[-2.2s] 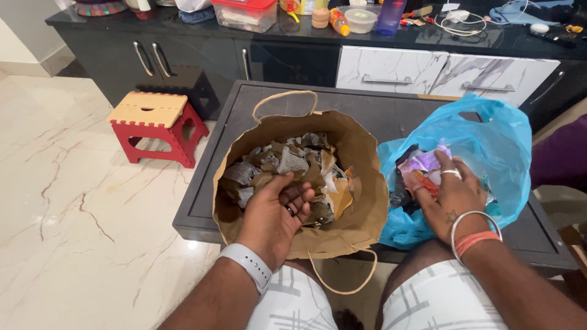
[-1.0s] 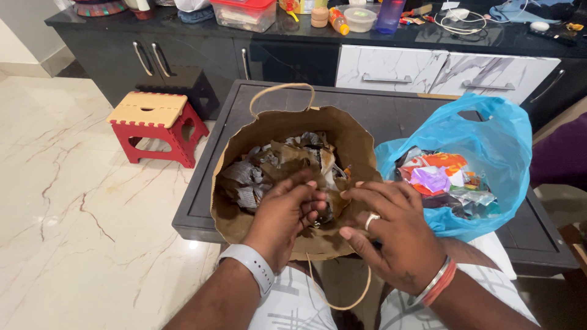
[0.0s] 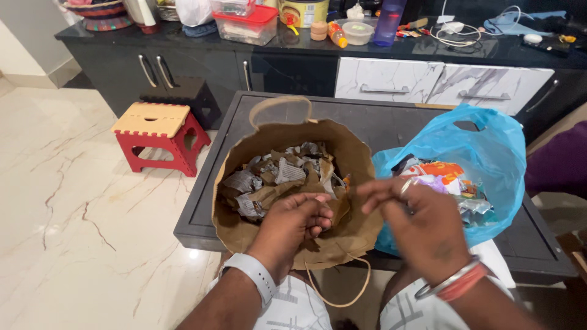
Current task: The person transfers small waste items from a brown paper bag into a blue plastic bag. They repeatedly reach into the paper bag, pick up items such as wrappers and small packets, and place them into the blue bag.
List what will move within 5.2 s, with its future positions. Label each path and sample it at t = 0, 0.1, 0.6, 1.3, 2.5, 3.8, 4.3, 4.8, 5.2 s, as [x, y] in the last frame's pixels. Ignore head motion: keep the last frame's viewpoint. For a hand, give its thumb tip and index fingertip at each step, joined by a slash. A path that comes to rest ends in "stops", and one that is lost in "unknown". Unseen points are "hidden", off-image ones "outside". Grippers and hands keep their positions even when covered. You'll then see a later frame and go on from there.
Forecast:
left hand: [318, 201]/[329, 199] [316, 200]/[328, 199] [315, 200]/[328, 199] [311, 195]/[322, 196] [309, 199]/[322, 198] [333, 250]/[315, 188] [298, 231]/[315, 183] [300, 220]/[304, 185] [279, 187]/[262, 166]
right hand: [389, 205]/[366, 193] [407, 184]/[363, 174] [343, 233]/[350, 168] [348, 241]/[347, 231] [450, 172]/[523, 130] [377, 244]/[376, 202] [374, 234]/[380, 195] stops

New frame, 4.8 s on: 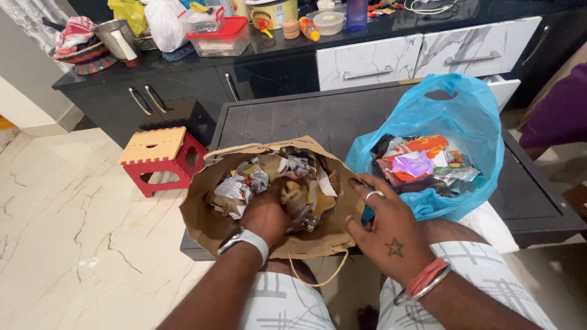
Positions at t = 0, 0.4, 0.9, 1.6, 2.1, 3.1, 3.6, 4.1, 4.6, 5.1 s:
white, yellow and red wrapper: hidden hidden hidden hidden hidden [269, 165] [269, 165] [273, 165] [254, 164] [265, 164]
left hand: [287, 218]/[287, 183] [264, 190]/[245, 172] [274, 172]/[222, 165] [309, 229]/[307, 181] [283, 223]/[296, 204] [274, 185]/[265, 178] [281, 186]/[277, 181] [276, 181]/[273, 176] [255, 175]/[256, 172] [274, 179]/[273, 175]
right hand: [349, 220]/[351, 180] [350, 222]/[348, 180] [349, 223]/[347, 181] [360, 222]/[354, 173] [359, 219]/[351, 175] [354, 209]/[373, 147] [348, 205]/[365, 163] [347, 207]/[361, 167] [343, 210]/[349, 177] [346, 209]/[350, 177]

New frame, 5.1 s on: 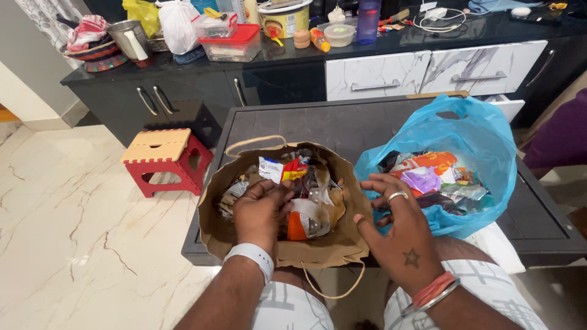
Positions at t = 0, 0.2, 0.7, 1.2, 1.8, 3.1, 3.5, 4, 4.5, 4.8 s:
white, yellow and red wrapper: [282, 170] [282, 168] [339, 197] [415, 167] hidden hidden hidden hidden hidden hidden
orange and white packet: [301, 220] [301, 220] [299, 221] [298, 222] [300, 209] [315, 224] [331, 225] [341, 221] [414, 174] [419, 173]
left hand: [285, 185]/[283, 181] [285, 184]/[283, 181] [327, 214]/[336, 217] [293, 214]/[289, 200] [295, 207]/[294, 184] [312, 208]/[317, 222] [314, 212]/[318, 225] [315, 216]/[316, 228] [313, 230]/[296, 181] [305, 222]/[302, 194]
right hand: [358, 219]/[363, 186] [359, 219]/[365, 187] [345, 220]/[351, 184] [426, 171]/[438, 172] [424, 185]/[442, 161] [343, 245]/[331, 222] [350, 220]/[347, 224] [359, 221]/[354, 211] [438, 186]/[436, 171] [423, 193]/[440, 177]

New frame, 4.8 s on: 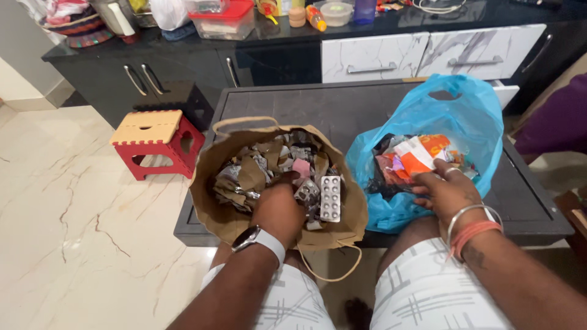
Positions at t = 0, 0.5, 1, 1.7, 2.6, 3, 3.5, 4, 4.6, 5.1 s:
orange and white packet: [415, 156] [402, 166] stops
wide silver blister pack: [307, 191] [305, 185] [297, 172] [303, 176] [325, 184] [346, 192] [447, 145] [414, 158] [414, 168] [414, 168]
left hand: [302, 203]/[299, 175] [302, 194]/[292, 187] [290, 181]/[281, 174] [296, 183]/[289, 170] [324, 200]/[332, 185] [324, 198]/[335, 182] [310, 204]/[306, 180] [318, 213]/[310, 196] [329, 217]/[320, 203] [333, 230]/[335, 203]
right hand: [417, 177]/[435, 162] [445, 173]/[468, 150] [360, 226]/[358, 202] [376, 195]/[437, 133] [350, 214]/[337, 178] [360, 201]/[362, 188] [455, 159]/[457, 158] [399, 186]/[421, 153] [371, 209]/[385, 146] [390, 194]/[435, 128]

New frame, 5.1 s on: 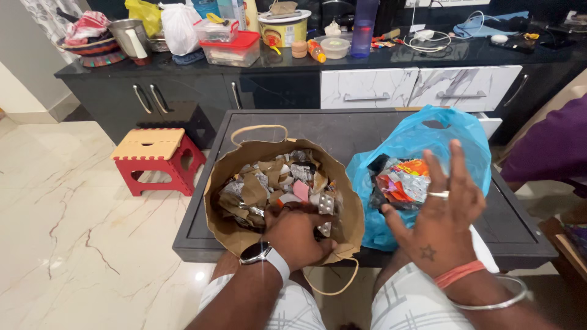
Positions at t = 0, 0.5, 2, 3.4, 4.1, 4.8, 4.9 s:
narrow silver ten-pill blister strip: [326, 213] [322, 199] [361, 203] [402, 168] stops
left hand: [333, 248]/[335, 221] [321, 218]/[324, 207] [327, 209]/[321, 192] [313, 229]/[313, 198] [304, 234]/[315, 216] [298, 211]/[302, 193] [296, 211]/[298, 191]
right hand: [389, 213]/[430, 152] [381, 217]/[410, 159] [381, 204]/[381, 198] [392, 199]/[443, 155] [370, 222]/[402, 160] [379, 215]/[378, 207] [378, 218]/[377, 210]

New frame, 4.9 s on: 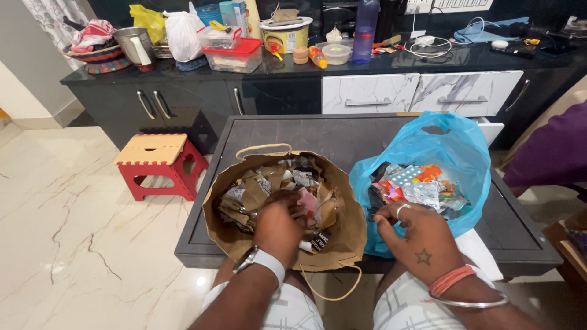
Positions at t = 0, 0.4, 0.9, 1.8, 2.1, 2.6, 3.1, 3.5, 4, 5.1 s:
small clear plastic wrapper: [309, 207] [311, 213] [311, 210] [312, 220] [310, 209] [313, 208] [315, 224] [328, 244] [380, 202] [391, 196]
left hand: [298, 217]/[301, 198] [306, 212]/[304, 209] [299, 201]/[299, 199] [312, 218]/[312, 215] [308, 215]/[307, 211] [304, 215]/[303, 193] [307, 215]/[319, 208] [330, 239]/[337, 234] [319, 206]/[324, 208] [322, 212]/[315, 201]
right hand: [381, 225]/[380, 217] [382, 222]/[381, 211] [380, 220]/[381, 201] [376, 220]/[381, 175] [373, 223]/[376, 172] [399, 207]/[436, 168] [364, 230]/[390, 171] [334, 261]/[324, 224] [398, 210]/[421, 166] [423, 212]/[401, 195]

